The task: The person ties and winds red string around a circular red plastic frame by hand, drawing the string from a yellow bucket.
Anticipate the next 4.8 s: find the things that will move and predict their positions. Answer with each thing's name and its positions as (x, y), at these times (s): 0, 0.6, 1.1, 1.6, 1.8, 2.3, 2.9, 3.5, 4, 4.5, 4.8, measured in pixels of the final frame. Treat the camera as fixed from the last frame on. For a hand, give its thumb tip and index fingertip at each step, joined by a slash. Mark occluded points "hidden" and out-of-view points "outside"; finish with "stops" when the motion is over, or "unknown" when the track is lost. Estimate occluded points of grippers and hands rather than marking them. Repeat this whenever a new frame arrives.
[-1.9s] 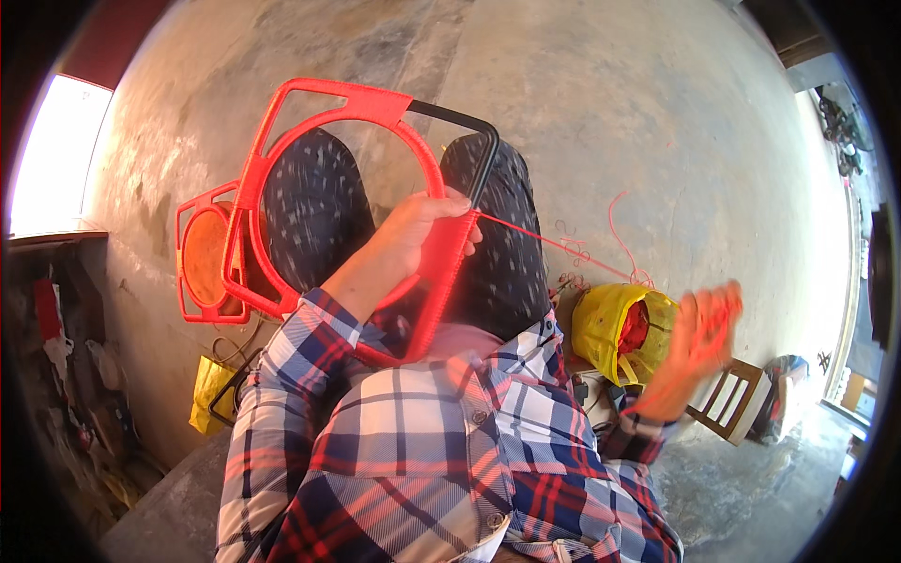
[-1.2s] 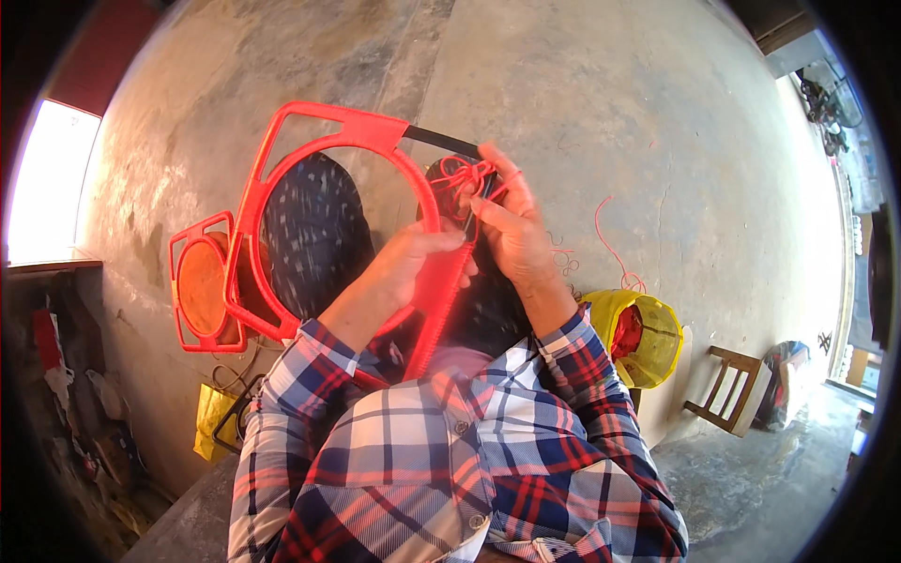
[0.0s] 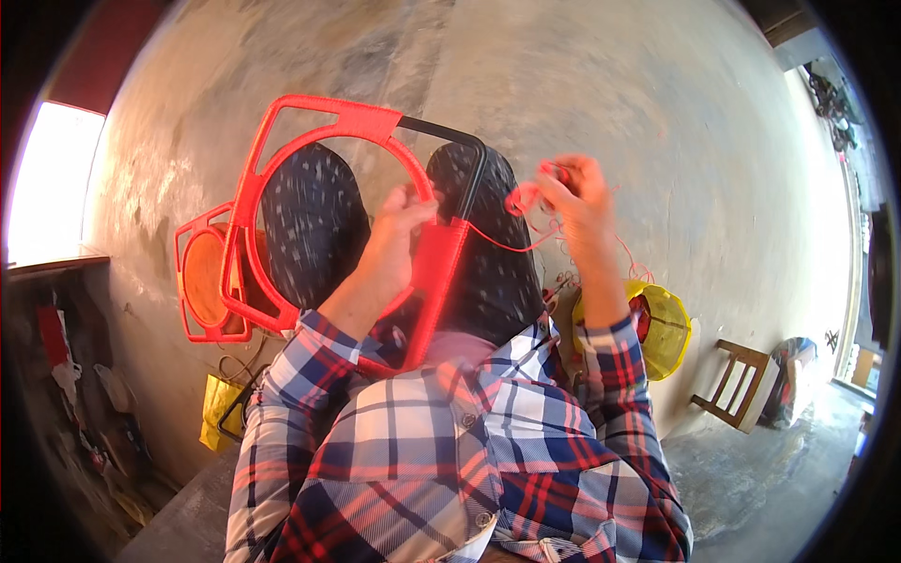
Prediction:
length of red string: (527, 203) (474, 177) (568, 318) (571, 290) (478, 221) (468, 182) (468, 190) (519, 213) (578, 323) (541, 192) (470, 186)
left hand: (429, 203)/(432, 189) (427, 193)/(463, 186) (452, 208)/(462, 222) (447, 203)/(448, 209) (454, 219)/(449, 223) (467, 217)/(463, 222) (468, 214)/(472, 217) (460, 215)/(456, 222) (435, 187)/(454, 197) (427, 194)/(429, 180) (420, 194)/(447, 170)
right hand: (543, 174)/(548, 164) (490, 208)/(492, 187) (602, 323)/(601, 309) (594, 286)/(585, 271) (490, 234)/(476, 224) (475, 182)/(471, 171) (473, 193)/(472, 183) (531, 226)/(528, 222) (594, 302)/(598, 304) (535, 163)/(535, 162) (494, 173)/(487, 164)

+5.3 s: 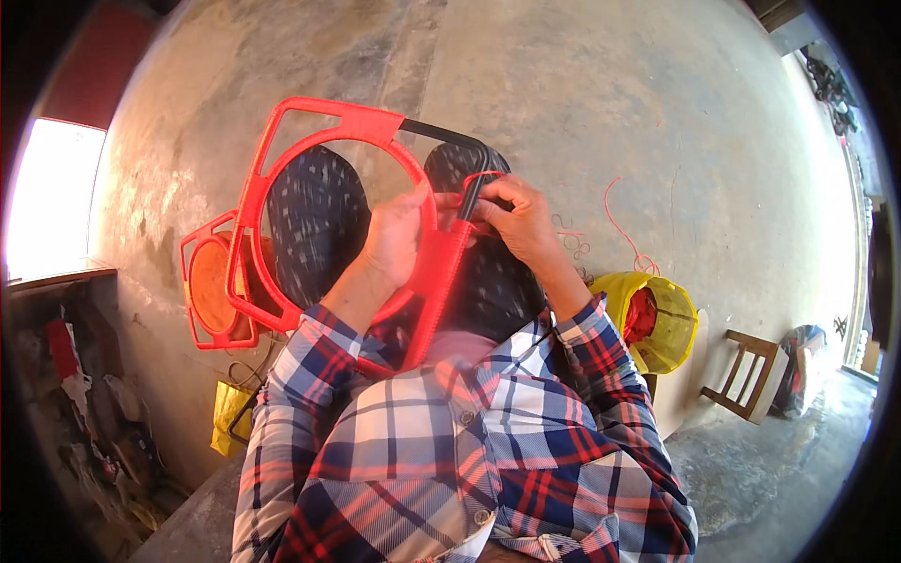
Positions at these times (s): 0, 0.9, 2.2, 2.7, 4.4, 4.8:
length of red string: (479, 186) (544, 283) (497, 186) (468, 186) (455, 185) (465, 194)
left hand: (423, 182)/(465, 196) (447, 209)/(448, 215) (443, 201)/(457, 181) (437, 198)/(452, 183) (426, 200)/(432, 185) (417, 192)/(454, 186)
right hand: (471, 208)/(473, 195) (552, 290)/(548, 283) (501, 200)/(497, 175) (475, 201)/(468, 165) (495, 175)/(481, 156) (489, 206)/(486, 190)

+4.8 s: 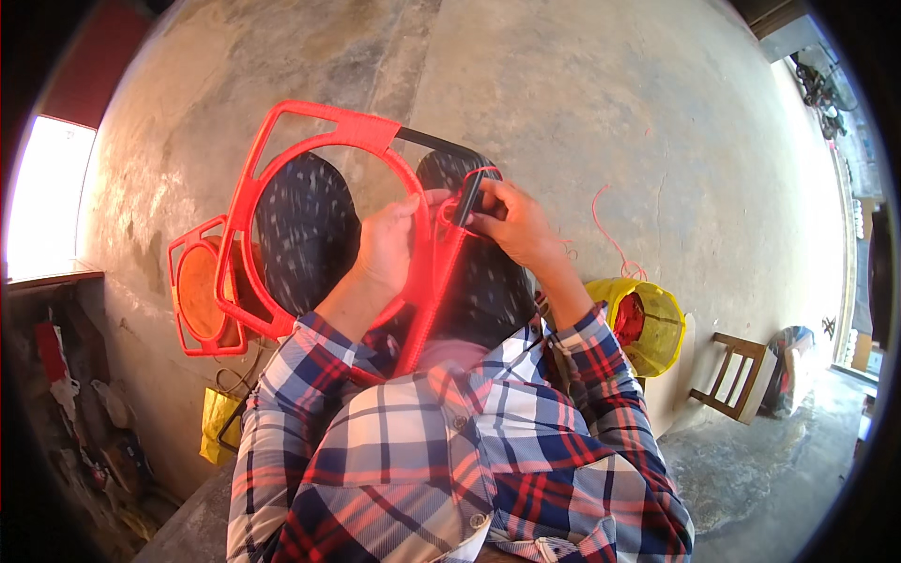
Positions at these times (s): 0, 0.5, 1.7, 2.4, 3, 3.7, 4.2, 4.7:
length of red string: (459, 201) (565, 272) (493, 196) (458, 195) (558, 274) (494, 178) (476, 202) (520, 235)
left hand: (412, 198)/(448, 193) (457, 229)/(464, 204) (439, 201)/(455, 213) (445, 211)/(452, 206) (450, 219)/(452, 222) (431, 207)/(428, 180) (419, 196)/(456, 195) (454, 218)/(473, 220)
right hand: (482, 214)/(479, 198) (591, 302)/(578, 306) (499, 217)/(496, 215) (471, 217)/(471, 205) (623, 257)/(619, 263) (494, 168)/(495, 159) (538, 209)/(537, 198) (531, 252)/(546, 253)

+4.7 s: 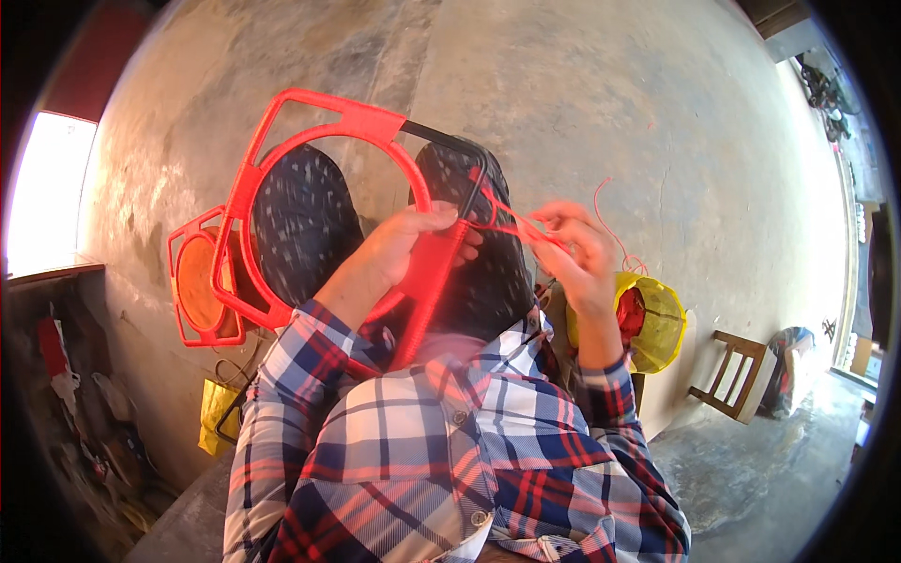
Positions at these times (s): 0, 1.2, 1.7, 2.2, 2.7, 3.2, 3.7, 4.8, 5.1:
length of red string: (518, 227) (496, 200) (473, 192) (579, 250) (553, 227) (468, 178) (516, 252) (494, 189) (451, 181)
left hand: (450, 210)/(471, 211) (443, 208)/(441, 201) (432, 202)/(428, 179) (445, 202)/(457, 195) (429, 191)/(443, 190) (420, 188)/(450, 181) (450, 210)/(458, 200) (435, 201)/(434, 183) (431, 202)/(429, 172)
right hand: (529, 244)/(545, 245) (488, 208)/(496, 173) (452, 208)/(450, 191) (617, 243)/(613, 242) (566, 202)/(560, 202) (516, 186)/(523, 168) (582, 255)/(581, 253) (485, 202)/(501, 162) (453, 201)/(459, 181)

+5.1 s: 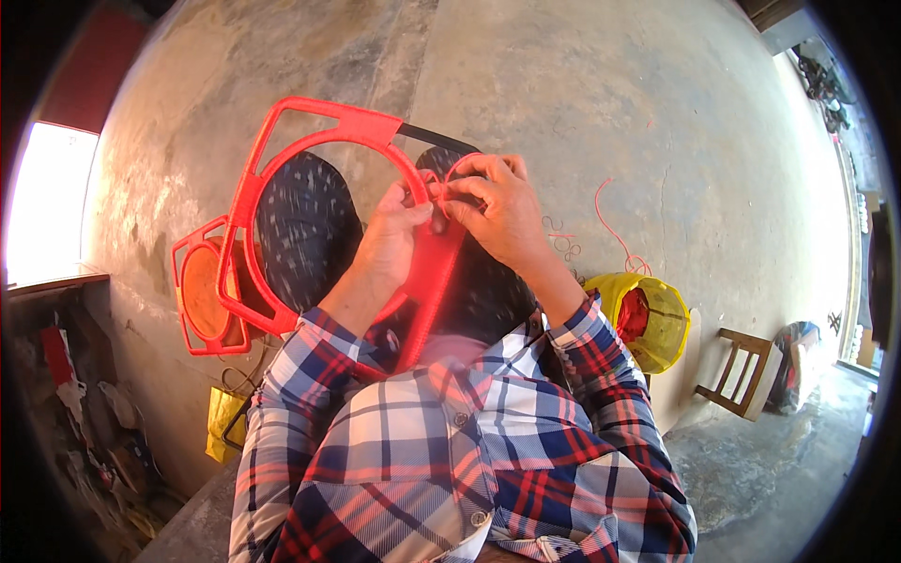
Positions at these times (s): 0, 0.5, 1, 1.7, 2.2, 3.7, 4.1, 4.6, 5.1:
length of red string: (450, 186) (512, 226) (553, 268) (504, 188) (459, 167) (545, 272) (481, 217) (489, 220) (497, 223)
left hand: (431, 207)/(429, 178) (437, 211)/(447, 195) (439, 214)/(457, 207) (416, 192)/(452, 184) (411, 195)/(424, 169) (451, 215)/(456, 205) (436, 197)/(443, 208) (444, 198)/(447, 210) (462, 211)/(466, 213)
right hand: (452, 206)/(458, 185) (554, 234)/(554, 229) (585, 251)/(583, 253) (524, 189)/(518, 182) (473, 182)/(465, 171) (637, 286)/(612, 301) (497, 200)/(498, 204) (454, 222)/(465, 240) (505, 231)/(496, 243)

